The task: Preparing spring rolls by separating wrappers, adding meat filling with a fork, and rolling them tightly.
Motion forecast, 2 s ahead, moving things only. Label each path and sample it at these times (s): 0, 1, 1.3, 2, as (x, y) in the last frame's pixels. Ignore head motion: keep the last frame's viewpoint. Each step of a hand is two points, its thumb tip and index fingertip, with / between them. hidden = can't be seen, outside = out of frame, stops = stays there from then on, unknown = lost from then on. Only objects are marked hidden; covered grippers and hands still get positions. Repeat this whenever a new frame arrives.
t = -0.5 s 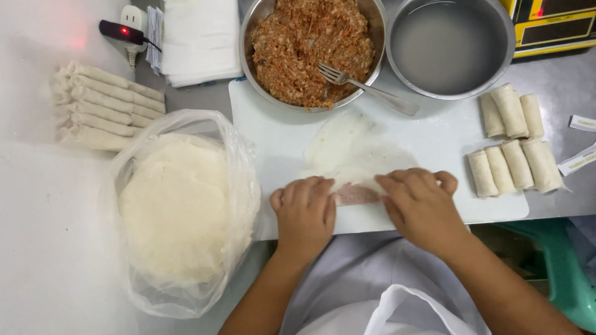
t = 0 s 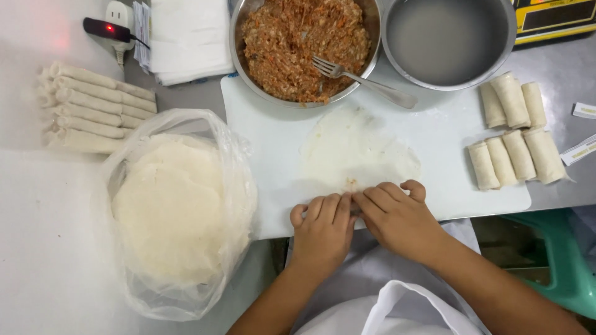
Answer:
left hand: (355, 215)/(349, 194) (322, 207)/(326, 190) (319, 214)/(325, 189) (316, 218)/(325, 189)
right hand: (362, 212)/(358, 200) (402, 189)/(378, 180) (407, 206)/(380, 175) (416, 214)/(384, 174)

